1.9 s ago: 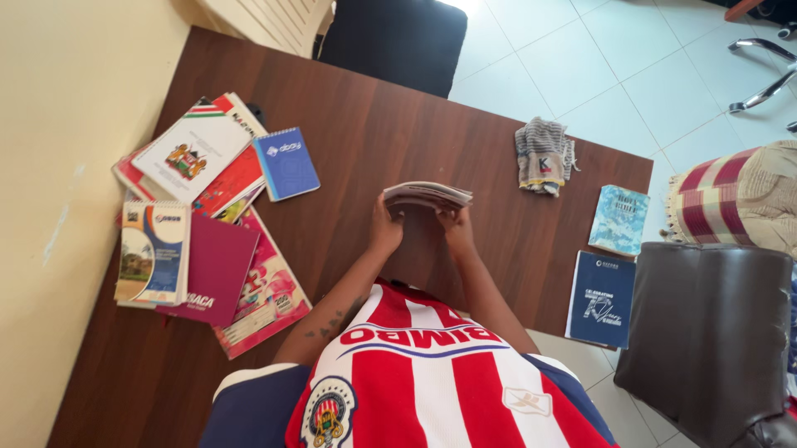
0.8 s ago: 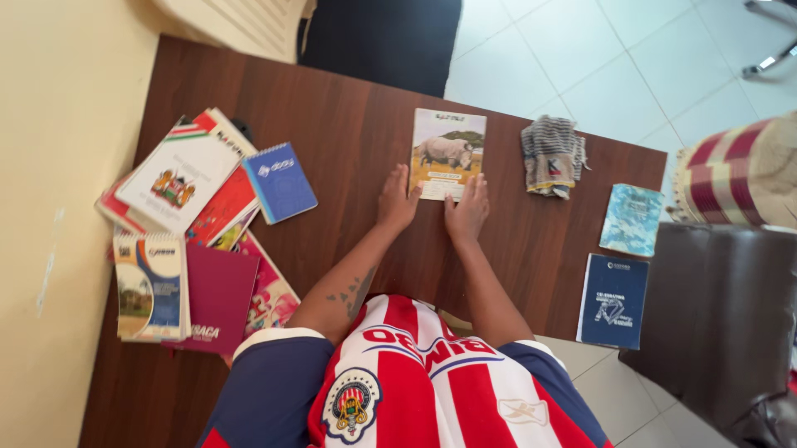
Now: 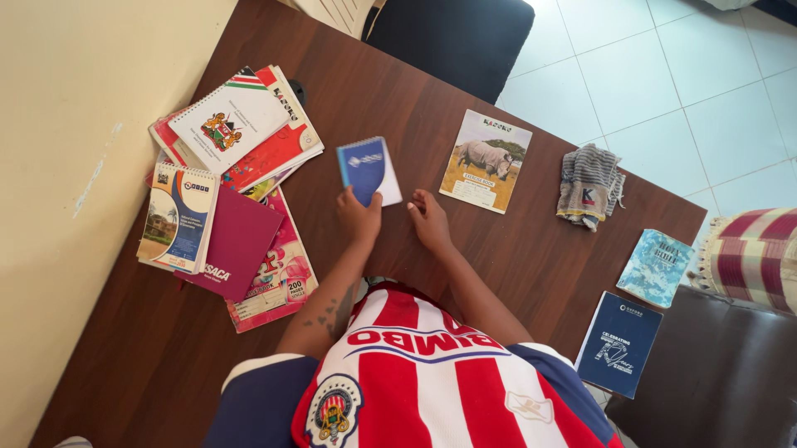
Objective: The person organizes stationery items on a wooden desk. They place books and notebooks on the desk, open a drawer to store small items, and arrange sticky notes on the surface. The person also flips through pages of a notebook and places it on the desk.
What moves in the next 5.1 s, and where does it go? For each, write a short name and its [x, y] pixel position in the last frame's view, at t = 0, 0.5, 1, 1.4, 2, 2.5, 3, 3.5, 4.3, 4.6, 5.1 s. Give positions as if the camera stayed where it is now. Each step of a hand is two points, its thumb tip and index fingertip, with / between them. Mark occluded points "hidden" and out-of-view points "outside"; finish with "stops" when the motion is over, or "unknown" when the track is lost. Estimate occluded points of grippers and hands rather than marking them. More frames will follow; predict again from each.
blue abay spiral notepad: [369, 174] [387, 188] [385, 198] [424, 228] [463, 269] [541, 292] [546, 261] [516, 273] [478, 269] [484, 282] [501, 295]
pink sticky note: hidden hidden hidden hidden hidden [507, 298] [534, 294] stops
left hand: [378, 194]/[349, 184] [361, 220]/[367, 208] [402, 203]/[376, 187] [425, 235]/[427, 221] [466, 268]/[468, 279] [502, 273]/[494, 272] [508, 275]/[511, 257] [516, 288]/[530, 284] [468, 263]/[488, 255] [467, 260]/[505, 264] [493, 278]/[542, 299]
right hand: [409, 204]/[416, 189] [416, 202]/[411, 202] [401, 233]/[405, 225] [432, 254]/[432, 240] [484, 297]/[489, 283] [581, 338]/[594, 323] [595, 329]/[596, 312] [557, 343]/[547, 329] [534, 352]/[536, 319] [591, 348]/[570, 314] [567, 326]/[546, 304]

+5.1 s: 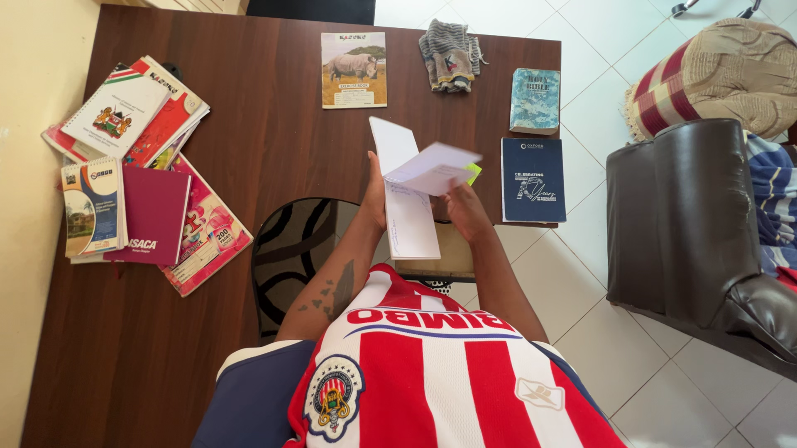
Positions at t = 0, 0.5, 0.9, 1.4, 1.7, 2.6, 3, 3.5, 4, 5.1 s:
blue abay spiral notepad: [407, 184] [415, 207] [450, 182] [529, 181] [530, 175] [529, 104] [540, 91] stops
left hand: [366, 153]/[420, 157] [385, 154]/[394, 168] [433, 197]/[434, 186] [499, 201]/[500, 195] [503, 195]/[499, 189] [486, 138]/[479, 130] [494, 141]/[486, 137] [473, 162]/[472, 156] [435, 183]/[414, 172] [425, 187]/[410, 184]
right hand: [455, 175]/[439, 169] [467, 179]/[427, 194] [466, 188]/[464, 171] [544, 200]/[549, 180] [542, 194]/[548, 176] [529, 136]/[529, 131] [542, 122]/[543, 118] [544, 127]/[550, 133] [456, 175]/[467, 157] [448, 179]/[452, 173]

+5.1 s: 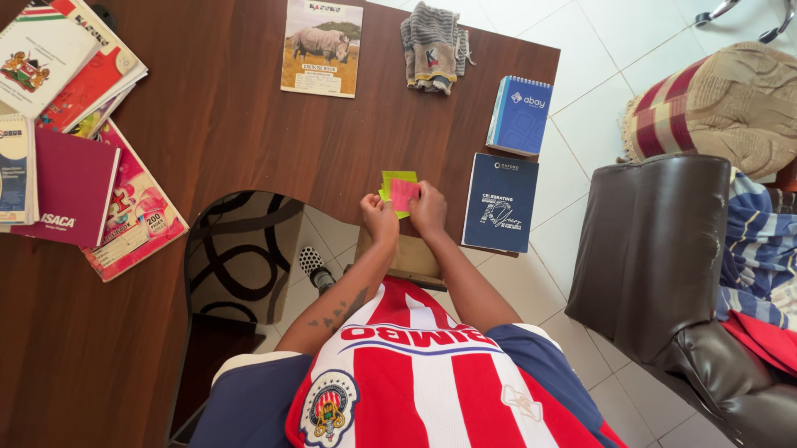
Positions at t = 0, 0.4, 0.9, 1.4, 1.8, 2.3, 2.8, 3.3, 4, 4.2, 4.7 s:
pink sticky note: [403, 194] [410, 189] [422, 171] [399, 182] [378, 191] stops
green sticky note with little writing: hidden hidden hidden [372, 187] [361, 159] [365, 166] stops
green handwritten sticky note: hidden hidden hidden hidden hidden hidden [391, 187] [384, 188] [390, 187] [392, 188] [362, 180]
green handwritten sticky note: hidden hidden [383, 178] [403, 168] [399, 161] [377, 182] [403, 174] [406, 185] [408, 177] [409, 174] [391, 193]
left hand: [387, 200]/[372, 193] [384, 198]/[376, 191] [372, 193]/[370, 192] [370, 182]/[373, 177] [373, 167]/[373, 162] [376, 167]/[377, 174] [386, 188]/[388, 192] [385, 195]/[385, 184] [391, 198]/[393, 200] [390, 198]/[391, 199] [372, 177]/[368, 172]
right hand: [412, 196]/[416, 191] [413, 193]/[415, 178] [423, 176]/[420, 176] [425, 173]/[417, 175] [408, 168]/[401, 167] [393, 176]/[400, 157] [411, 184]/[406, 190] [424, 187]/[415, 186] [425, 181]/[419, 182] [428, 179]/[421, 176] [400, 195]/[402, 181]

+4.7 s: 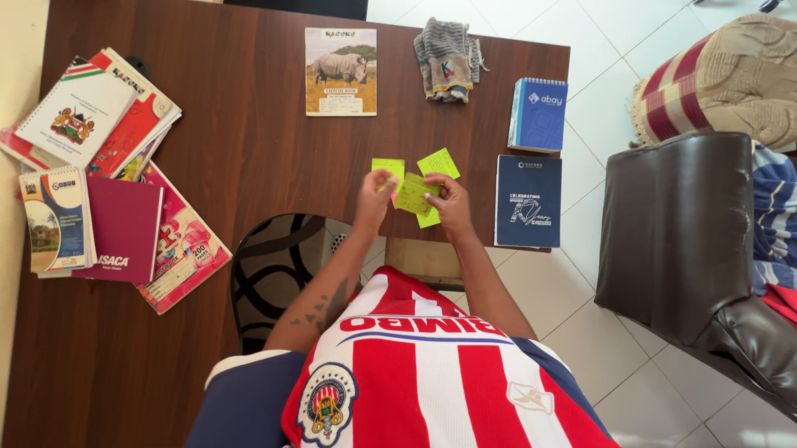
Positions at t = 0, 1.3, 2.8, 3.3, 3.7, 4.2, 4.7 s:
green handwritten sticky note: [387, 184] [358, 191] [359, 189] [364, 192] [367, 194] [391, 193] [395, 197]
green handwritten sticky note: [417, 194] [429, 176] [427, 185] [431, 191] [427, 190] [414, 186] [415, 192]
left hand: [396, 181]/[391, 176] [419, 178]/[415, 174] [362, 191]/[334, 180] [361, 195]/[344, 183] [367, 190]/[366, 184] [394, 184]/[382, 169] [400, 189]/[384, 163]
right hand: [426, 195]/[427, 181] [451, 174]/[449, 172] [430, 184]/[426, 180] [434, 188]/[430, 184] [430, 188]/[427, 183] [420, 180]/[408, 181] [412, 188]/[403, 184]

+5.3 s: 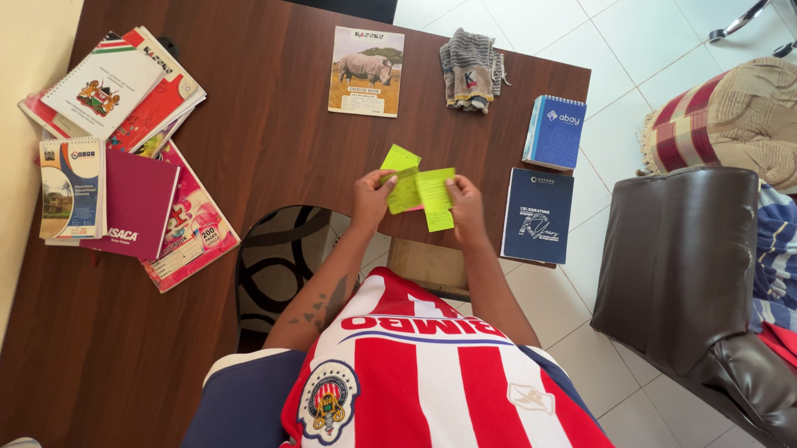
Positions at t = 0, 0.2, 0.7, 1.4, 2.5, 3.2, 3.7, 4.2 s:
green handwritten sticky note: [402, 190] [408, 197] [412, 196] [417, 194] [415, 198] [406, 209] [376, 189] [344, 189]
green handwritten sticky note: [436, 189] [423, 192] [425, 190] [418, 194] [415, 198] [406, 209] [376, 189] [344, 189]
left hand: [394, 178]/[397, 174] [404, 180]/[413, 173] [405, 182]/[418, 173] [402, 182]/[416, 178] [400, 179]/[404, 185] [394, 187]/[396, 190] [352, 172]/[360, 173] [356, 177]/[363, 178]
right hand: [449, 181]/[444, 181] [436, 180]/[434, 184] [436, 177]/[438, 182] [428, 182]/[425, 181] [423, 183]/[425, 188] [411, 191]/[403, 189] [419, 182]/[416, 183] [398, 176]/[414, 151]

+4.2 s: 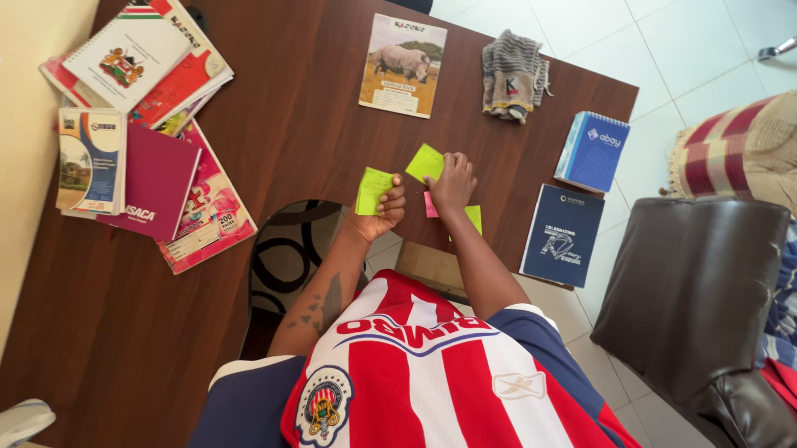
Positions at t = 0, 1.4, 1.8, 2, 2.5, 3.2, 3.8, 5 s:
green sticky note with little writing: [426, 164] [480, 187] [472, 219] [466, 219] [458, 223] [450, 221] [454, 216] [414, 200]
green handwritten sticky note: [374, 192] [427, 197] [440, 211] [442, 214] hidden hidden hidden hidden
green handwritten sticky note: [374, 192] [427, 197] [440, 211] [442, 214] hidden hidden hidden hidden
left hand: [387, 181]/[394, 183] [409, 177]/[413, 180] [428, 189]/[431, 191] [433, 193]/[437, 195] [438, 194]/[445, 200] [436, 194]/[447, 198] [441, 193]/[447, 197] [398, 186]/[407, 184]
right hand: [426, 180]/[446, 156] [497, 187]/[497, 181] [477, 203]/[480, 195] [477, 210]/[469, 197] [468, 203]/[468, 198] [456, 202]/[461, 198] [470, 196]/[469, 197] [454, 226]/[482, 213]

